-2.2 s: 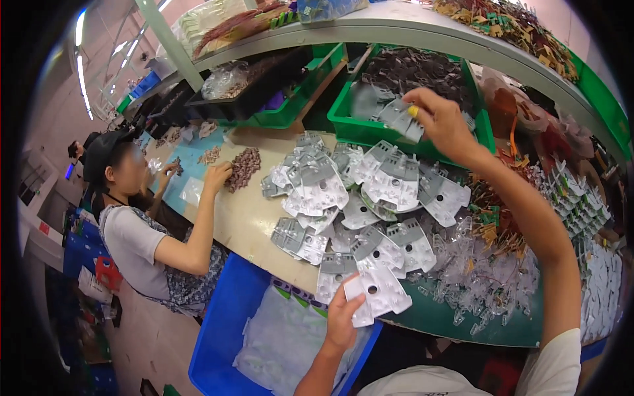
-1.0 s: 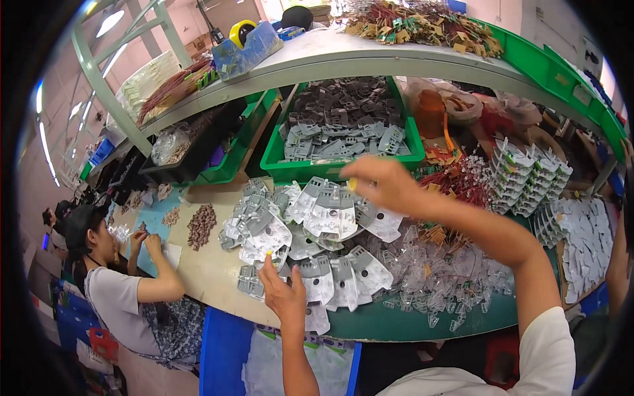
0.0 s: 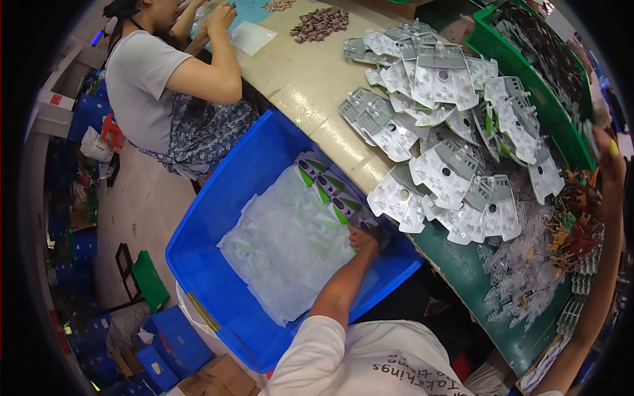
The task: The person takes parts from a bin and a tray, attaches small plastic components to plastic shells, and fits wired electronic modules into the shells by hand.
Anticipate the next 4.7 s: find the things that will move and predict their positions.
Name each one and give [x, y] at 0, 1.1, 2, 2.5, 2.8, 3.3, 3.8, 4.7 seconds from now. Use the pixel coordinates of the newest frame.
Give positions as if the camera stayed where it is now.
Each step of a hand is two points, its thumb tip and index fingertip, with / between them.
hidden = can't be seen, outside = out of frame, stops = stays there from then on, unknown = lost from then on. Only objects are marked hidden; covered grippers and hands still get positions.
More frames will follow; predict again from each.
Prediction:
white plastic shell: hidden [375, 276] [534, 132] stops
gray slotted plastic piece: [591, 139] [458, 279] [539, 111] stops
white plastic shell: hidden [341, 284] [421, 277] [434, 269] [460, 256] [496, 268] [558, 177] [558, 177]
gray slotted plastic piece: hidden hidden hidden hidden [558, 165] [498, 234] [554, 153] [554, 153]
left hand: [381, 223]/[347, 225] [356, 309]/[356, 246] [407, 267]/[428, 235] [420, 271]/[430, 244] [451, 253]/[453, 226] [472, 262]/[469, 230] [432, 262]/[440, 239] [345, 182]/[315, 180]
right hand: [611, 151]/[603, 135] [478, 273]/[480, 263] [569, 97]/[568, 91] [585, 108]/[584, 102] [578, 185]/[578, 179] [522, 242]/[525, 226] [584, 111]/[584, 104] [608, 143]/[608, 131]

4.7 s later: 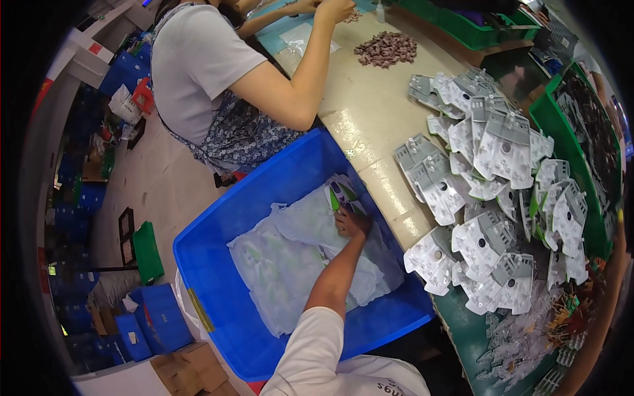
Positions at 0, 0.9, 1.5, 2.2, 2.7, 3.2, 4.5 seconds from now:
white plastic shell: [344, 193] [343, 190] [346, 190] [383, 299] [474, 330] [570, 230] [570, 230]
gray slotted plastic piece: hidden [613, 262] [609, 278] [453, 310] [483, 296] [580, 205] [580, 205]
white plastic shell: hidden hidden hidden [355, 317] [421, 343] [418, 312] [502, 341]
left hand: [372, 213]/[344, 203] [352, 191]/[329, 190] [356, 194]/[334, 191] [353, 324]/[387, 267] [412, 351]/[449, 289] [407, 295]/[432, 276] [489, 350]/[500, 314]

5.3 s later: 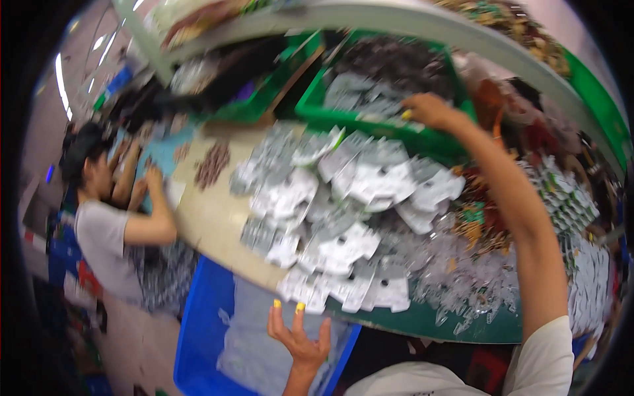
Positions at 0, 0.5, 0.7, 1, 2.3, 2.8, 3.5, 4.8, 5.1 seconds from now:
thin white liner sheet: [267, 337] [267, 337] [269, 336] [271, 343] outside outside outside hidden hidden
gray slotted plastic piece: hidden hidden hidden [476, 162] [358, 355] [368, 352] [387, 353] [372, 344] [356, 343]
white plastic shell: hidden hidden hidden hidden hidden hidden [328, 322] [290, 345] [337, 361]
white plastic shell: hidden hidden hidden hidden hidden hidden hidden [299, 357] [313, 374]
left hand: [324, 318]/[296, 305] [300, 320]/[276, 332] [295, 335]/[261, 345] [280, 370]/[272, 371] outside outside [340, 322]/[315, 319] [300, 349]/[283, 336] [317, 383]/[322, 327]
right hand: [410, 117]/[403, 107] [449, 76]/[449, 74] unknown

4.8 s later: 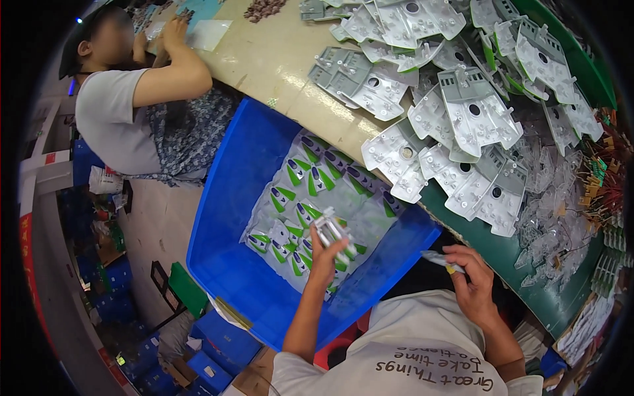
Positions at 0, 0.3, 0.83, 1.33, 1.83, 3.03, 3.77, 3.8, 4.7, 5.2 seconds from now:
gray slotted plastic piece: [440, 260] [433, 257] [502, 201] [505, 188] stops
white plastic shell: [331, 230] [400, 275] [505, 249] [507, 220] stops
white plastic shell: [340, 249] [369, 288] [425, 273] [436, 261] [456, 222] [486, 296] [476, 278] [472, 279] [473, 285] [505, 254]
gray slotted plastic piece: hidden hidden hidden hidden hidden [497, 282] [493, 261] [490, 262] [494, 271] [525, 237]
left hand: [346, 241]/[325, 218] [382, 313]/[397, 224] [429, 300]/[448, 230] [443, 279]/[459, 220] [473, 246]/[472, 185] [490, 290]/[493, 275] [490, 271]/[497, 241] [486, 269]/[494, 240] [491, 272]/[493, 258] [524, 237]/[518, 229]
right hand: [458, 267]/[450, 251] [457, 258]/[448, 249] [538, 219]/[540, 199] [547, 118]/[554, 119] unknown

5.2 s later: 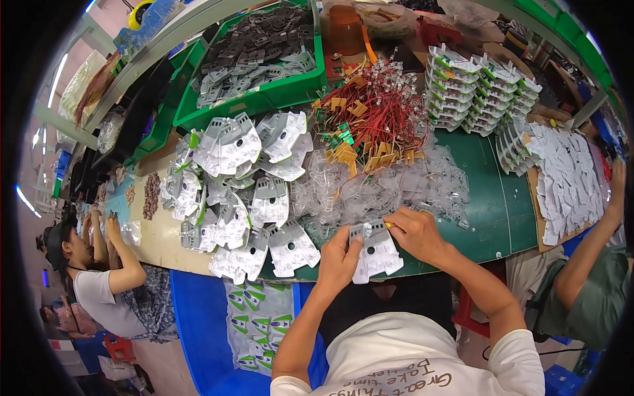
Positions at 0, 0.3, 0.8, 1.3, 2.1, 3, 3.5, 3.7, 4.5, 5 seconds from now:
white plastic shell: [375, 256] [368, 278] [368, 279] [368, 279] [368, 279] [380, 284] [387, 279] stops
gray slotted plastic piece: [369, 234] [358, 257] [356, 255] [356, 255] [356, 255] [378, 260] [381, 258] [381, 259] [385, 254] [384, 252]
red-wired circuit board module: [426, 188] [414, 205] [388, 260] [373, 270] [377, 308] hidden hidden hidden [390, 269] [396, 269]
small clear plastic piece: hidden hidden hidden hidden hidden hidden [346, 248] [348, 250] [380, 259] hidden
left hand: [359, 238]/[354, 236] [348, 263]/[340, 249] [363, 271]/[361, 260] [369, 275]/[364, 266] [376, 327]/[371, 294] [366, 237]/[357, 236] [350, 266]/[352, 254] [349, 273]/[351, 259] [377, 279]/[384, 266] [378, 275]/[392, 250]
right hand: [393, 224]/[390, 219] [401, 243]/[391, 237] [399, 261]/[389, 254] [388, 273]/[382, 267] [395, 308]/[390, 302] [397, 281]/[390, 273] [404, 275]/[394, 266] [405, 275]/[395, 267] [400, 266]/[400, 261] [406, 279]/[405, 265]

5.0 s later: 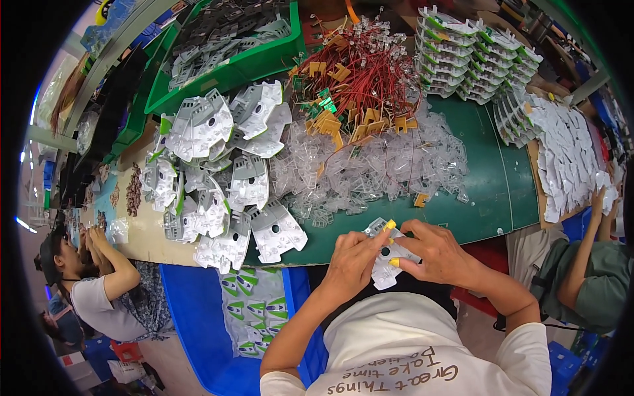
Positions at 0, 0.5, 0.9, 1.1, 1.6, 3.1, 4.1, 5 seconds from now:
white plastic shell: [387, 258] [392, 257] [391, 256] [393, 255] [473, 184] [527, 101] stops
gray slotted plastic piece: [378, 230] [379, 228] [379, 227] [381, 226] [463, 154] [517, 94] hidden hidden
red-wired circuit board module: [392, 249] [391, 282] [386, 266] [385, 265] [473, 194] [522, 110] hidden hidden
left hand: [373, 254]/[388, 227] [376, 254]/[386, 221] [374, 252]/[383, 219] [373, 247]/[384, 217] [342, 243]/[344, 234] [365, 242]/[369, 237] [422, 364]/[437, 322] [385, 275]/[385, 242]
right hand: [404, 259]/[403, 243] [408, 274]/[397, 267] [409, 274]/[401, 267] [416, 270]/[414, 262] [506, 192]/[512, 184] [520, 145]/[514, 144] [413, 138]/[413, 123] [428, 182]/[425, 180]

